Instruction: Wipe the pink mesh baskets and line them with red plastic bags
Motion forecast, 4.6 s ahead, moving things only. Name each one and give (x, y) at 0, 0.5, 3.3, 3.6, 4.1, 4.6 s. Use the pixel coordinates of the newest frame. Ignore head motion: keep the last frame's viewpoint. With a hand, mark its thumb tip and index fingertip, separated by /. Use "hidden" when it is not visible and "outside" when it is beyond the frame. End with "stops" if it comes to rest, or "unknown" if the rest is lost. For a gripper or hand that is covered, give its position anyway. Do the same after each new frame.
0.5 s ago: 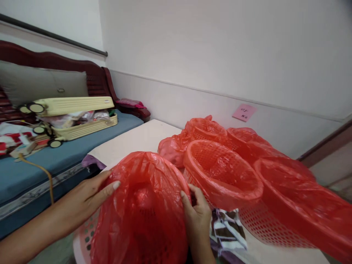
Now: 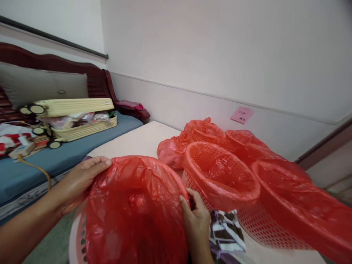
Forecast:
pink mesh basket: (132, 219) (130, 217) (140, 192) (143, 186) (145, 169) (147, 166)
red plastic bag: (137, 209) (135, 209) (138, 189) (143, 183) (145, 164) (147, 159)
left hand: (117, 164)/(111, 169) (115, 174)/(118, 167) unknown
right hand: (182, 195)/(182, 191) (179, 194)/(179, 190) (181, 176)/(183, 176) (182, 172)/(183, 173) (180, 177)/(177, 178) (176, 180)/(176, 185)

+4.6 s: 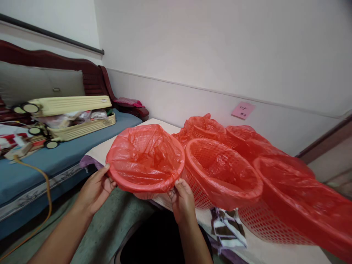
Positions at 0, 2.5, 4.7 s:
pink mesh basket: (146, 165) (145, 185) (128, 197)
red plastic bag: (146, 158) (145, 180) (129, 191)
left hand: (112, 167)/(115, 164) (118, 208)/(124, 204) (120, 145)/(118, 151)
right hand: (176, 179)/(176, 184) (141, 185)/(143, 185) (129, 228)/(133, 238)

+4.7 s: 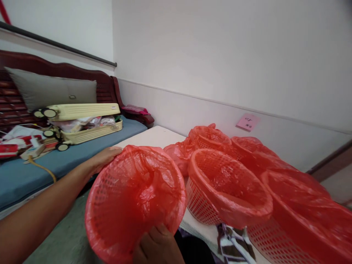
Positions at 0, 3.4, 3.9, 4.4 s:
pink mesh basket: (136, 204) (144, 184) (160, 172) (164, 162)
red plastic bag: (137, 198) (145, 181) (160, 156) (165, 149)
left hand: (130, 151)/(127, 157) (131, 164)/(128, 159) (146, 145)/(145, 149) (151, 139)/(151, 143)
right hand: (137, 237)/(140, 248) (174, 204)/(179, 190) unknown

